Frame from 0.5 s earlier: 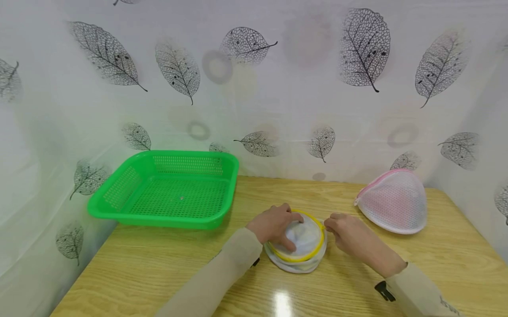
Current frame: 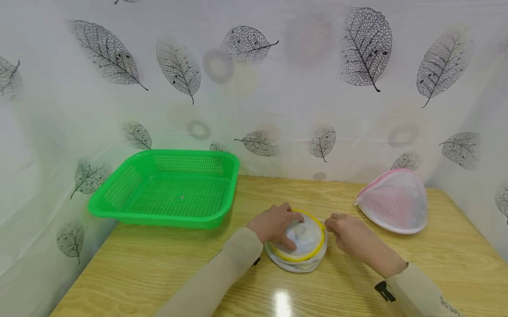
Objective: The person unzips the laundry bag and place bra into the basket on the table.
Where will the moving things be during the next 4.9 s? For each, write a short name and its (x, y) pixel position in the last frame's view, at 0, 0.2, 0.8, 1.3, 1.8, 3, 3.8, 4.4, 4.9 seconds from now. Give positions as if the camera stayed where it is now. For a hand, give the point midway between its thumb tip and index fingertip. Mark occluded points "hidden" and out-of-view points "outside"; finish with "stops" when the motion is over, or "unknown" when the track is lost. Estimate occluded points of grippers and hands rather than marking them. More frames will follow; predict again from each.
right hand: (330, 232) (332, 233) (332, 237) (331, 236) (332, 238) (316, 212) (321, 219) (322, 221) (323, 223)

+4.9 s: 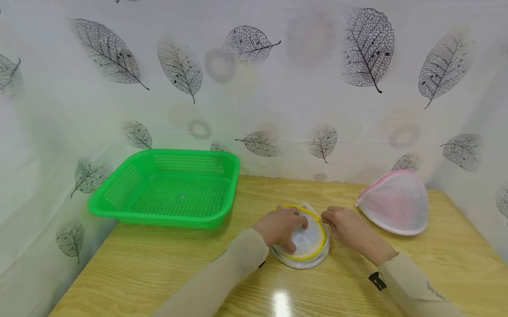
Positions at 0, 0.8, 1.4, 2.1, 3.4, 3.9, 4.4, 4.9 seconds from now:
right hand: (324, 224) (330, 227) (331, 229) (331, 229) (333, 234) (333, 234) (334, 237) (332, 238)

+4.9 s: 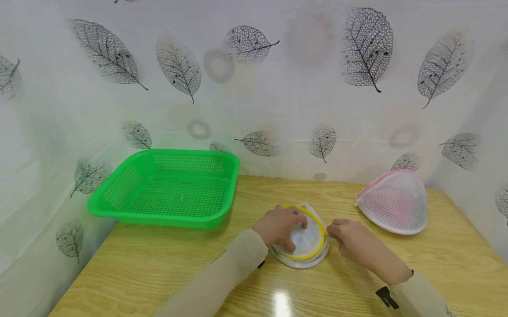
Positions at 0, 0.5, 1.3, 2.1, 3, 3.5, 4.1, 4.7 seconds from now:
right hand: (332, 238) (329, 229) (325, 221) (329, 226) (333, 228) stops

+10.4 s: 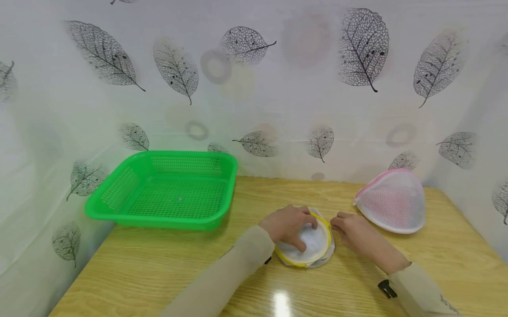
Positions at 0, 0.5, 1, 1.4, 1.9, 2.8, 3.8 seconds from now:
right hand: (332, 230) (333, 231) (334, 232) (335, 234) (335, 236) (335, 239) (336, 243)

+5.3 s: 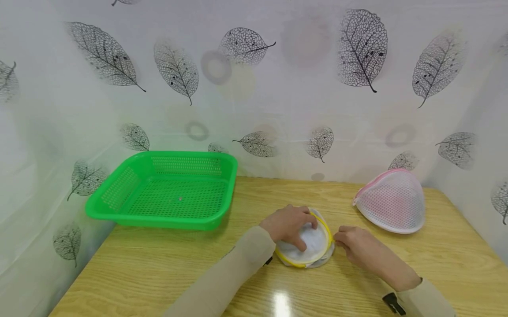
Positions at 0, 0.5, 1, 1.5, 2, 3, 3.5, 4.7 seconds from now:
right hand: (336, 246) (337, 249) (336, 251) (336, 252) (334, 255) (339, 228) stops

